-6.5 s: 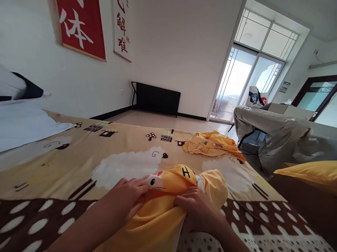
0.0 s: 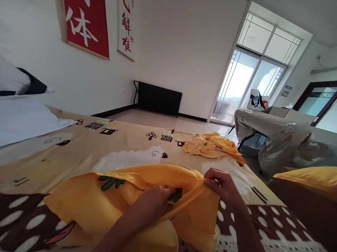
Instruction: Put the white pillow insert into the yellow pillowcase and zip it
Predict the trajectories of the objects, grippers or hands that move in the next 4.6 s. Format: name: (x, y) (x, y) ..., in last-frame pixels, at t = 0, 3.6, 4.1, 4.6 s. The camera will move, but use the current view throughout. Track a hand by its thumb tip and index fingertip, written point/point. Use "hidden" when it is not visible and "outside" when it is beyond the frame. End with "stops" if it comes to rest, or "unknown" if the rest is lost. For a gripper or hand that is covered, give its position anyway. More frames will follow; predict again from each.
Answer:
yellow pillowcase with carrot print: (134, 203) (150, 130) (170, 90) (173, 170)
right hand: (204, 181)/(207, 186) outside outside unknown

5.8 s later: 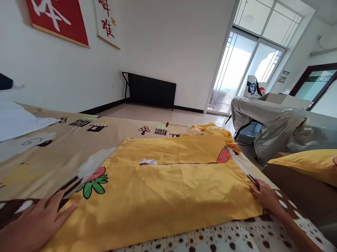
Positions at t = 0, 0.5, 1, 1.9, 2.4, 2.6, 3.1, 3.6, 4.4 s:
yellow pillowcase with carrot print: (166, 182) (165, 180) (170, 209) (166, 208) stops
right hand: (250, 185)/(252, 181) (277, 197)/(278, 205) (254, 224)/(249, 209) (246, 223)/(242, 204) outside unknown

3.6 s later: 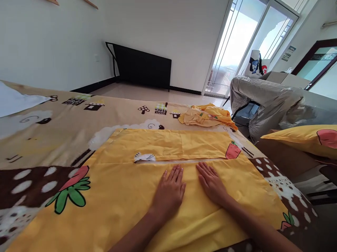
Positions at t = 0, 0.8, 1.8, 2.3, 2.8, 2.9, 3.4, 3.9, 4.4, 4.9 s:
left hand: (184, 184)/(185, 170) (214, 251)/(225, 239) unknown
right hand: (200, 176)/(196, 166) (208, 189)/(201, 175) (247, 184)/(244, 170) (181, 146)/(179, 141) (223, 140)/(222, 136) (213, 138)/(211, 135) (185, 140)/(182, 137) (210, 140)/(209, 135) (217, 140)/(217, 135) (182, 140)/(183, 136)

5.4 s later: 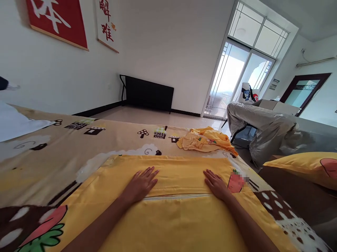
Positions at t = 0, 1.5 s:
left hand: (155, 180)/(157, 171) (184, 189)/(186, 174)
right hand: (206, 179)/(204, 172) (188, 235)/(181, 217)

